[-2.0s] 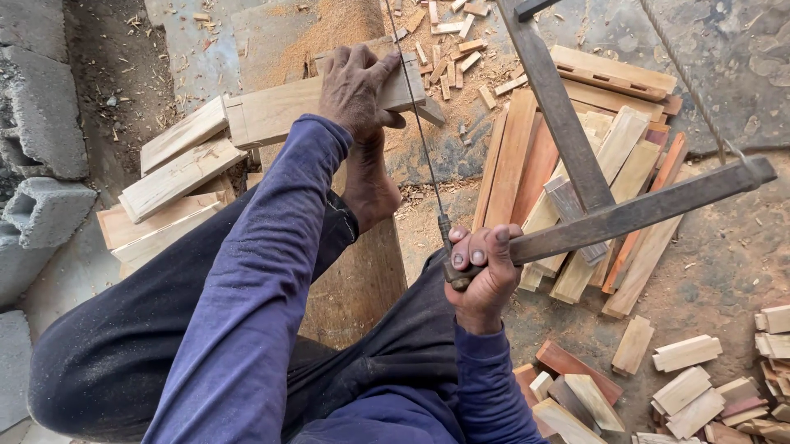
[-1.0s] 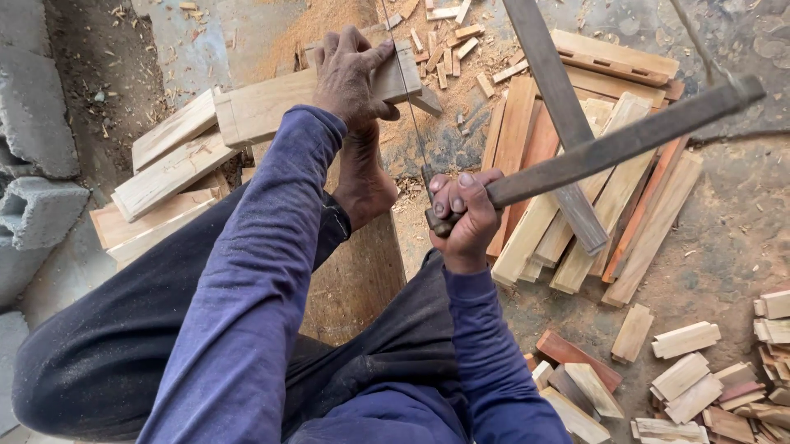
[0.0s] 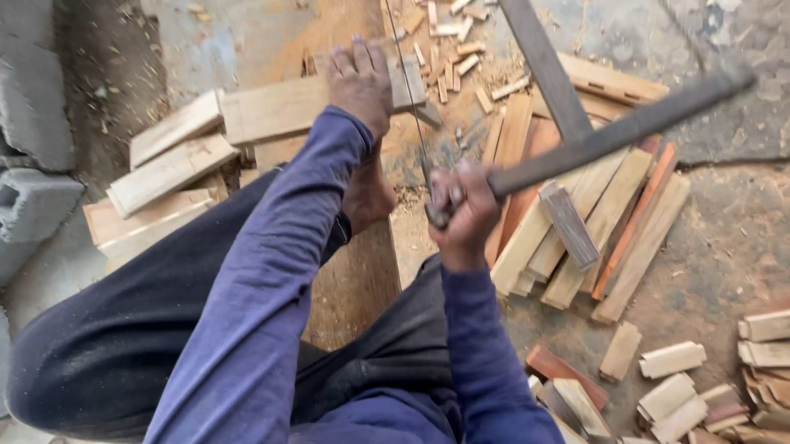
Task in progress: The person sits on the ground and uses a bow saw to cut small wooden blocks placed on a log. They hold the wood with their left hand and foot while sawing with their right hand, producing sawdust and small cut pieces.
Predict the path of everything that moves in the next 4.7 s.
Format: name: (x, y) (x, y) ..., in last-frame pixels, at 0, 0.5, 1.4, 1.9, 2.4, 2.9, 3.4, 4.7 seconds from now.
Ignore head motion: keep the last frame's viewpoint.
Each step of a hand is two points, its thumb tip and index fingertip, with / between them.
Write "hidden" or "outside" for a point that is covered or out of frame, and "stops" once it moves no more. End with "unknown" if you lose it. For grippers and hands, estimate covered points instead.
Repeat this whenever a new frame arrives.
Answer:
wooden bow saw: (547, 74) (552, 88) (559, 107) (554, 83) (546, 71) (544, 73) (556, 86) (550, 72)
right hand: (466, 163)/(475, 182) (479, 210)/(488, 231) (498, 261)/(505, 278) (481, 210)/(491, 238) (468, 159)/(472, 186) (463, 166)/(475, 186) (470, 181)/(481, 202) (469, 194)/(480, 216)

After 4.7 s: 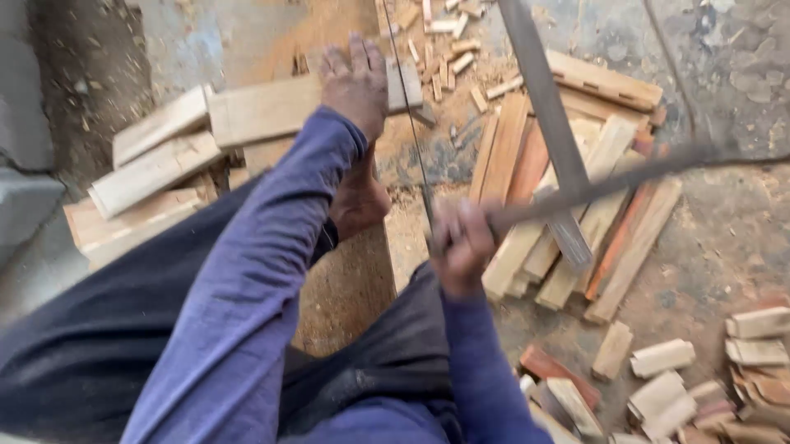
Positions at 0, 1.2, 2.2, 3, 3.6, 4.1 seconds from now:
wooden bow saw: (543, 86) (535, 97) (568, 118) (546, 249) (526, 254) (522, 247)
pale wooden board with slotted ends: (315, 105) (317, 109) (319, 115) (307, 123) (304, 115) (304, 113)
left hand: (369, 103)/(368, 47) (372, 97)/(371, 50) (402, 139)/(377, 60) (375, 130)/(358, 77) (387, 99)/(383, 74) (393, 109)/(383, 76)
right hand: (462, 204)/(474, 226) (467, 215)/(468, 233) (511, 336)/(514, 342) (504, 320)/(512, 326) (502, 318)/(503, 318) (485, 311)/(488, 328)

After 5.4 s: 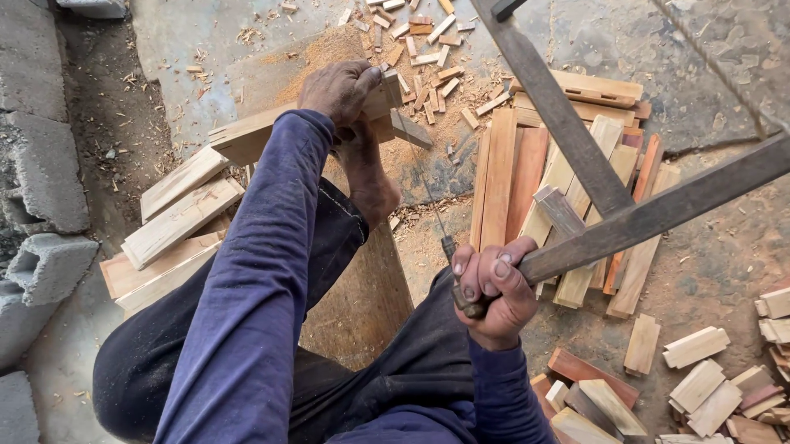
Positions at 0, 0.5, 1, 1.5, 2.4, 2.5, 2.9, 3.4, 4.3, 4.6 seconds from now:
wooden bow saw: (549, 99) (552, 132) (563, 137) (545, 107) (540, 130) (542, 127) (535, 129) (535, 128) (541, 132) (539, 136)
pale wooden board with slotted ends: (305, 120) (307, 117) (311, 118) (307, 119) (304, 124) (305, 125) (304, 125) (313, 131) (322, 130) (322, 134)
left hand: (378, 71)/(373, 89) (375, 71)/(372, 87) (374, 67)/(367, 92) (376, 68)/(365, 85) (373, 108)/(374, 72) (375, 113)/(373, 74) (380, 117)/(379, 90) (384, 117)/(372, 106) (387, 122)/(374, 100) (395, 141)/(371, 86)
right hand: (503, 264)/(509, 263) (527, 350)/(531, 344) (535, 357)/(539, 349) (480, 253)/(486, 252) (499, 297)/(505, 298) (505, 304)/(511, 304) (501, 307)/(509, 307) (502, 310)/(509, 311) (512, 311)/(512, 312) (522, 305)/(507, 316)

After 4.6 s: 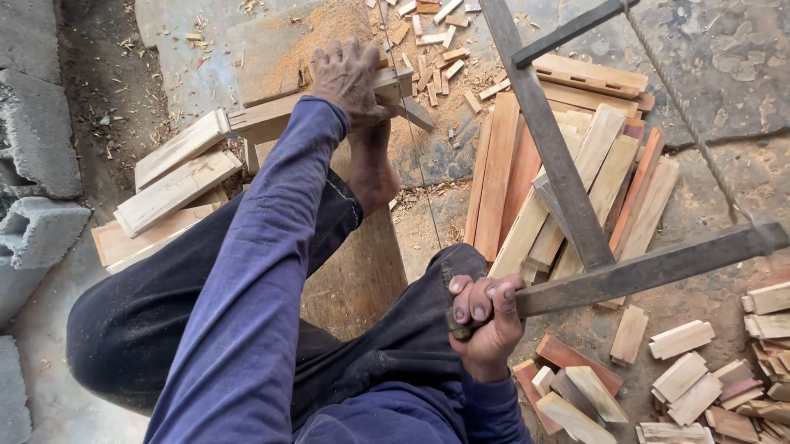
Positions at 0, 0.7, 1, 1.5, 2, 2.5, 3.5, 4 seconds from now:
wooden bow saw: (541, 117) (534, 75) (546, 107) (538, 81) (529, 77) (551, 134) (527, 54) (551, 119)
left hand: (396, 116)/(372, 57) (394, 103)/(376, 72) (390, 102)/(377, 75) (392, 102)/(380, 70) (391, 104)/(376, 75) stops
right hand: (512, 286)/(497, 296) (462, 161)/(462, 176) (500, 279)/(501, 292) (472, 182)/(474, 197) (466, 182)/(465, 201) (522, 337)/(517, 344) (447, 129)/(450, 137) (517, 320)/(517, 317)

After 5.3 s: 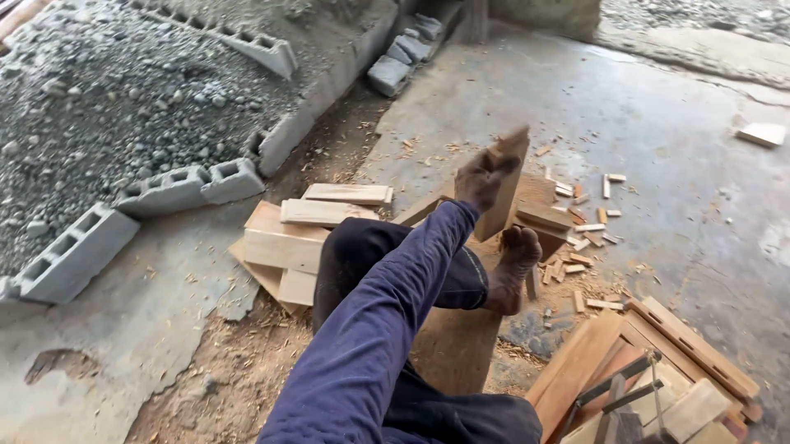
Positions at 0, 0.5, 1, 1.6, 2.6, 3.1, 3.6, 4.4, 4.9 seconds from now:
wooden bow saw: hidden (593, 442) (594, 431) (595, 425) (595, 422) (596, 428) (596, 421) (597, 420) (595, 411)
pale wooden board with slotted ends: (500, 183) (513, 248) (497, 248) (495, 245) (558, 232) (553, 235) (546, 241) (535, 238) (534, 242)
left hand: (516, 165)/(501, 169) (505, 215)/(493, 218) (507, 283)/(502, 247) (491, 262)/(521, 238) (576, 277)/(604, 238) (561, 269)/(599, 235) (552, 251)/(566, 244) (494, 239)/(508, 226) (496, 241)/(510, 226)

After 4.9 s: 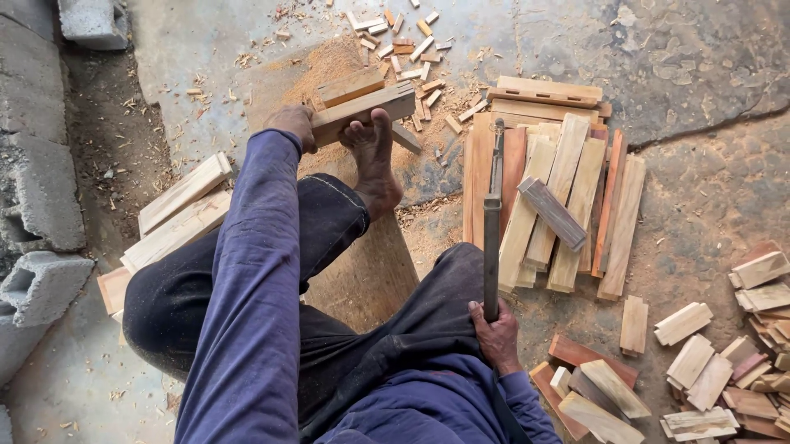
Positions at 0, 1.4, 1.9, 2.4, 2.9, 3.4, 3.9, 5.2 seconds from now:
wooden bow saw: (492, 210) (639, 141) (534, 97) (511, 84) (498, 79) (510, 88) (515, 95) (507, 112)
pale wooden board with slotted ends: (343, 118) (341, 124) (331, 129) (336, 127) (332, 133) (334, 134) (332, 134) (327, 128)
left hand: (312, 149)/(312, 123) (308, 158)/(310, 136) (348, 129)/(336, 93) (342, 141)/(343, 109) (329, 137)/(341, 115) (330, 140)/(342, 117) (329, 143)/(338, 120) (381, 101)/(352, 76)
right hand: (472, 302)/(479, 307) (558, 309)/(569, 310) (497, 240)/(502, 240) (486, 218)/(490, 221) (484, 222)/(489, 227) (492, 225)/(497, 229) (501, 223)/(502, 230) (513, 249)/(504, 260)

